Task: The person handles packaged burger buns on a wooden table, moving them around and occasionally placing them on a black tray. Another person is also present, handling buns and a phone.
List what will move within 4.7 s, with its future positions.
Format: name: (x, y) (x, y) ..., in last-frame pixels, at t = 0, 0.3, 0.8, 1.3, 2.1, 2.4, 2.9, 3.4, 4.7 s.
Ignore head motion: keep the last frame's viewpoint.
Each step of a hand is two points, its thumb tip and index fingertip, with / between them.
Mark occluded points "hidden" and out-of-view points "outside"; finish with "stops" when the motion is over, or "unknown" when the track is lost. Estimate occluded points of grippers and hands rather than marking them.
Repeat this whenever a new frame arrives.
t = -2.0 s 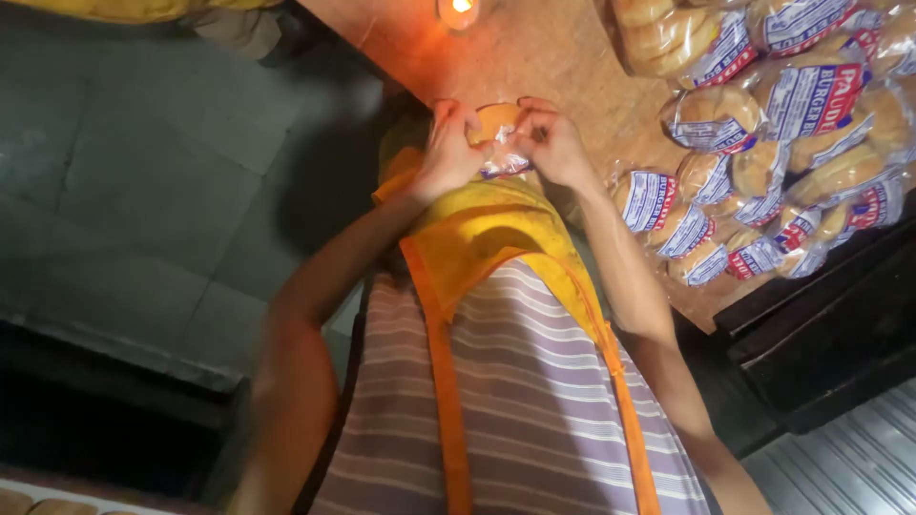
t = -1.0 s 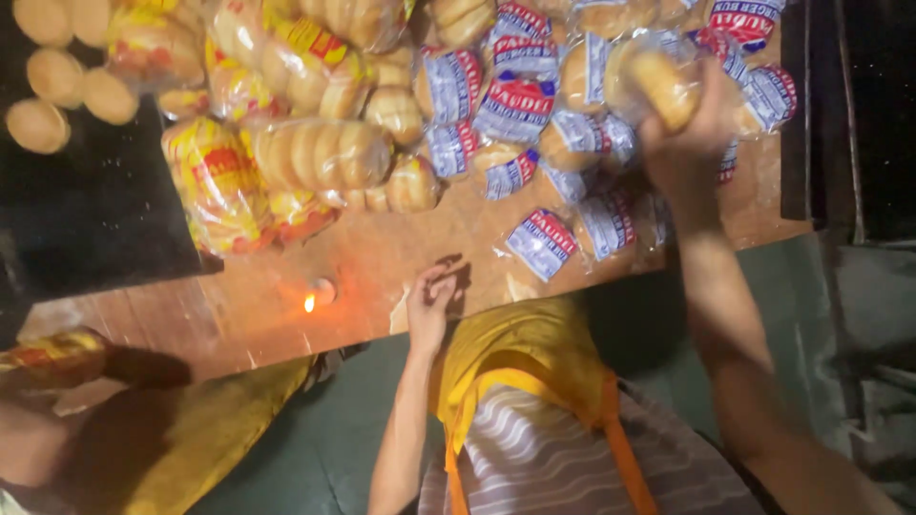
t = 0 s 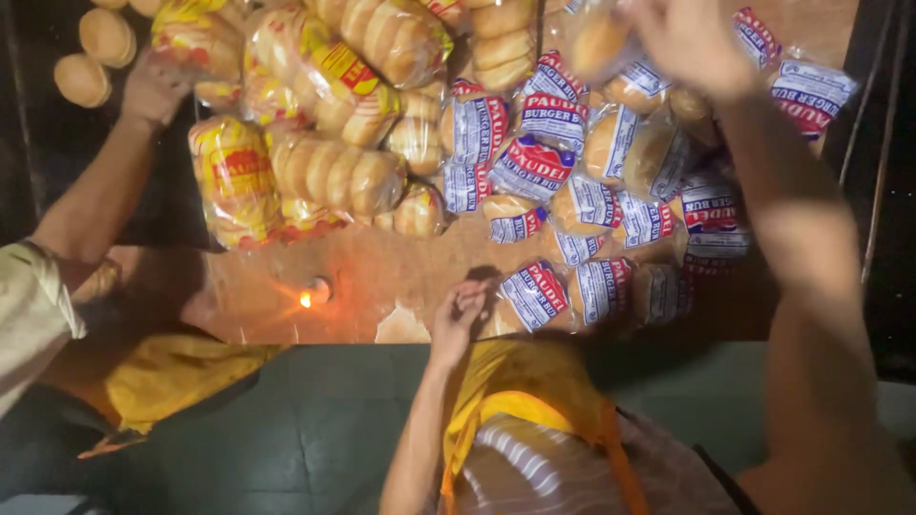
burger bun in blue-and-red wrapper: hidden (487, 245) (494, 303) (488, 307) (485, 316) (467, 305) (461, 292) (464, 285) (494, 305)
left hand: (480, 299)/(478, 286) (447, 262)/(476, 243) (475, 272)/(490, 264) (484, 320)/(470, 303) (484, 311)/(481, 302) (457, 313)/(454, 308) (456, 315)/(446, 290) (458, 320)/(454, 286) (475, 335)/(486, 322)

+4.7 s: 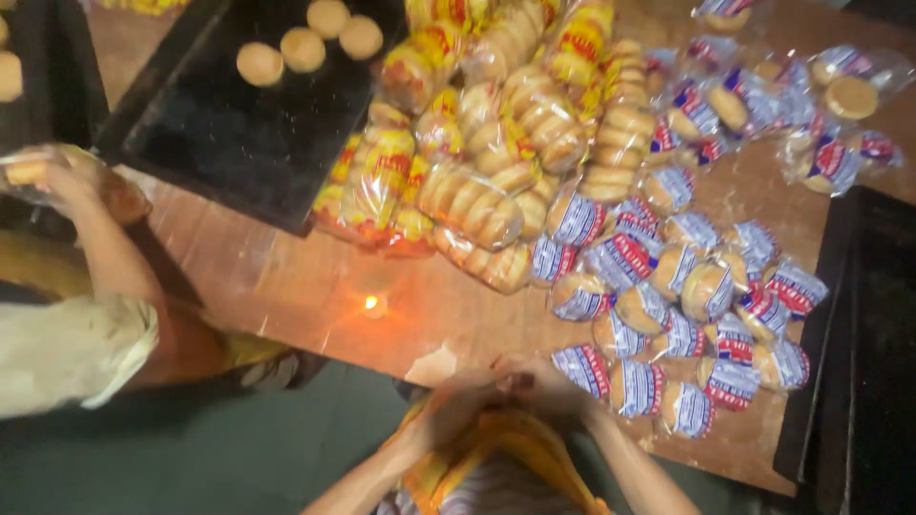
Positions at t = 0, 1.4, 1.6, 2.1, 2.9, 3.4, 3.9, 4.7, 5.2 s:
burger bun in blue-and-red wrapper: (512, 379) (452, 375) (434, 349) (418, 339) (439, 348) (590, 300) (669, 181) (667, 194) (667, 194)
burger bun in blue-and-red wrapper: hidden hidden hidden hidden hidden hidden hidden (681, 139) (540, 310)
left hand: (488, 403)/(500, 394) (446, 350)/(454, 358) (425, 331)/(432, 332) (413, 311)/(418, 312) (439, 362)/(424, 345) (503, 324)/(499, 306) (528, 317)/(525, 306) (530, 326)/(528, 313) (565, 341)/(556, 297)
right hand: (503, 394)/(493, 383) (456, 345)/(461, 353) (433, 321)/(443, 330) (418, 304)/(421, 311) (450, 330)/(450, 323) (614, 280)/(627, 258) (649, 170)/(655, 163) (670, 137)/(687, 118) (546, 323)/(557, 290)

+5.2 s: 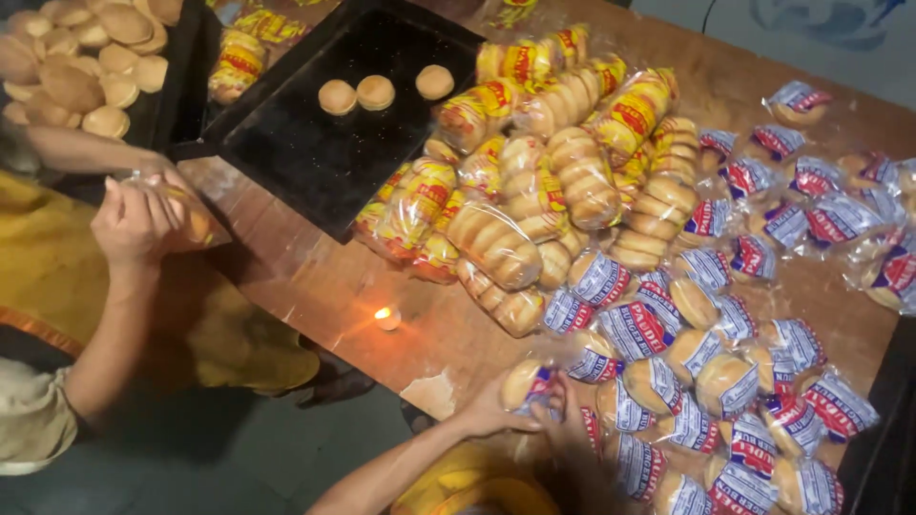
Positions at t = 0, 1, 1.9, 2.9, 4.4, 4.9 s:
burger bun in blue-and-red wrapper: (530, 389) (524, 438) (519, 426) (514, 415) (519, 437) (506, 412)
left hand: (539, 432)/(545, 379) (507, 425)/(504, 424) (488, 418)/(495, 416) (485, 410)/(488, 416) (509, 424)/(509, 423) (513, 409)/(508, 412)
right hand: (538, 405)/(560, 372) (541, 442)/(546, 433) (546, 427)/(548, 426) (543, 430)/(543, 424) (540, 436)/(539, 434) (518, 413)/(516, 407)

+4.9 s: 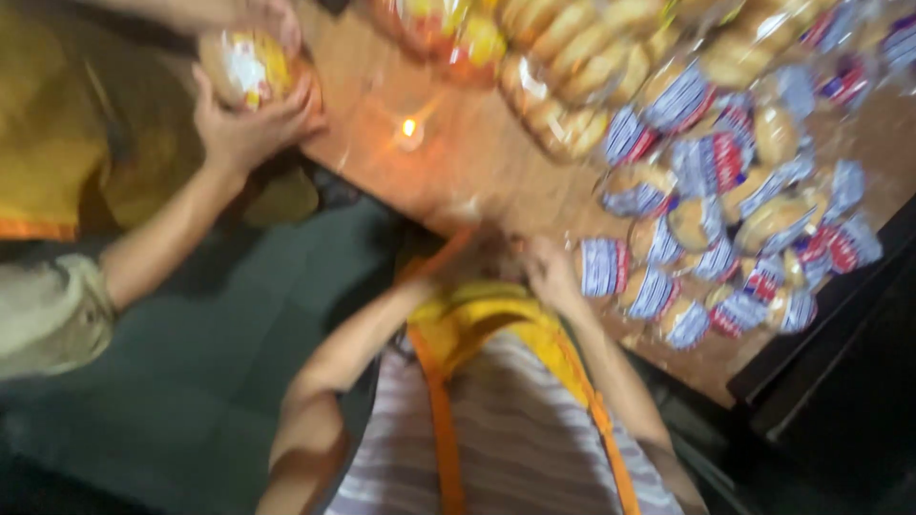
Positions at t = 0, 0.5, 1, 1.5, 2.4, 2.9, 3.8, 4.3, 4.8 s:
burger bun in blue-and-red wrapper: (508, 257) (470, 252) (462, 238) (457, 236) (463, 260) (515, 262) hidden hidden hidden
long yellow-labelled bag of buns: (250, 69) (250, 69) (250, 69) (250, 69) (250, 69) (250, 69) (673, 95) (760, 5) outside
left hand: (519, 258)/(511, 258) (462, 228)/(465, 232) (439, 201)/(450, 202) (437, 200)/(446, 202) (454, 251)/(443, 234) (467, 258)/(474, 225) (468, 248)/(475, 233) (447, 247)/(455, 234) (300, 184)/(297, 182)
right hand: (521, 258)/(517, 251) (470, 221)/(470, 223) (451, 192)/(456, 203) (450, 190)/(453, 199) (455, 250)/(464, 238) (557, 273)/(560, 251) (590, 90)/(676, 101) (751, 32)/outside (662, 128)/(671, 114)

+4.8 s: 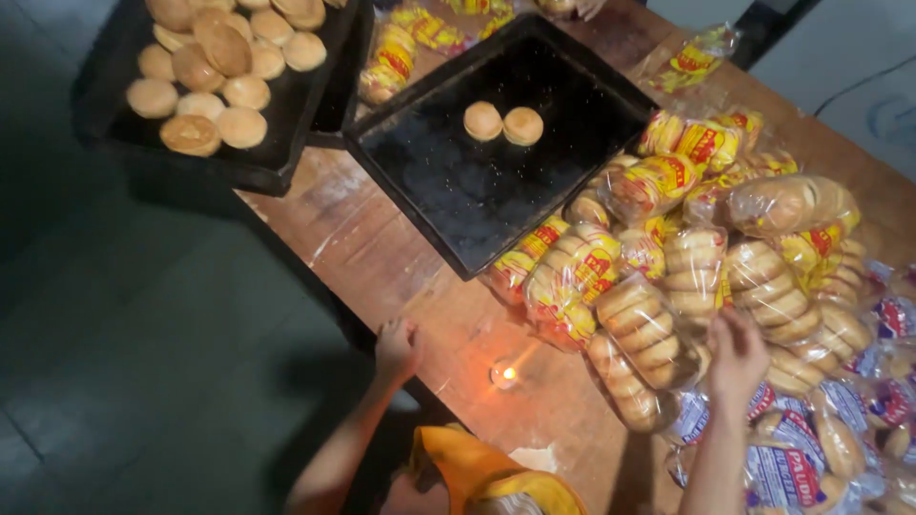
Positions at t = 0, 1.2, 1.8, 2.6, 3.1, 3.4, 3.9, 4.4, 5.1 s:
small lit candle: (504, 376) (504, 376) (504, 376) (504, 376) (501, 381) (494, 360) (485, 352) stops
left hand: (421, 329)/(418, 328) (413, 328)/(407, 327) (412, 323)/(407, 325) (423, 319)/(417, 321) (420, 329)/(416, 328) (421, 327)/(416, 327) (417, 323)/(412, 323) (411, 318)/(405, 320) (401, 321)/(395, 318)
right hand: (716, 324)/(721, 315) (585, 466)/(612, 458) (587, 460)/(613, 451) (537, 420)/(555, 402) (498, 395)/(517, 392) (492, 377)/(510, 373) (503, 376)/(511, 357) (540, 405)/(534, 392) (523, 401)/(524, 383)

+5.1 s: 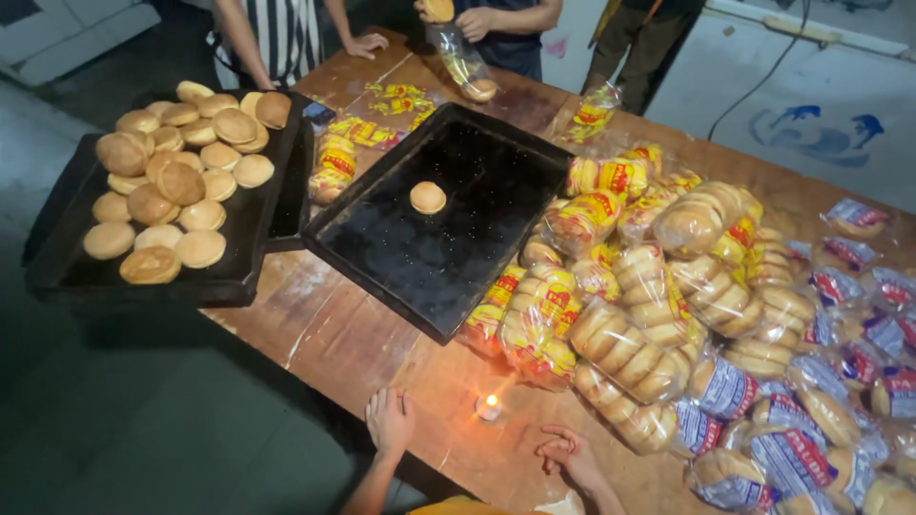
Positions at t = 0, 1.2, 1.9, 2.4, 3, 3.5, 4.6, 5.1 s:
right hand: (544, 446)/(540, 427) (534, 449)/(537, 450) (539, 450)/(545, 450) (541, 445)/(548, 444) (538, 445)/(543, 444) (548, 436)/(554, 440) (600, 359)/(611, 304) (555, 448)/(576, 412)

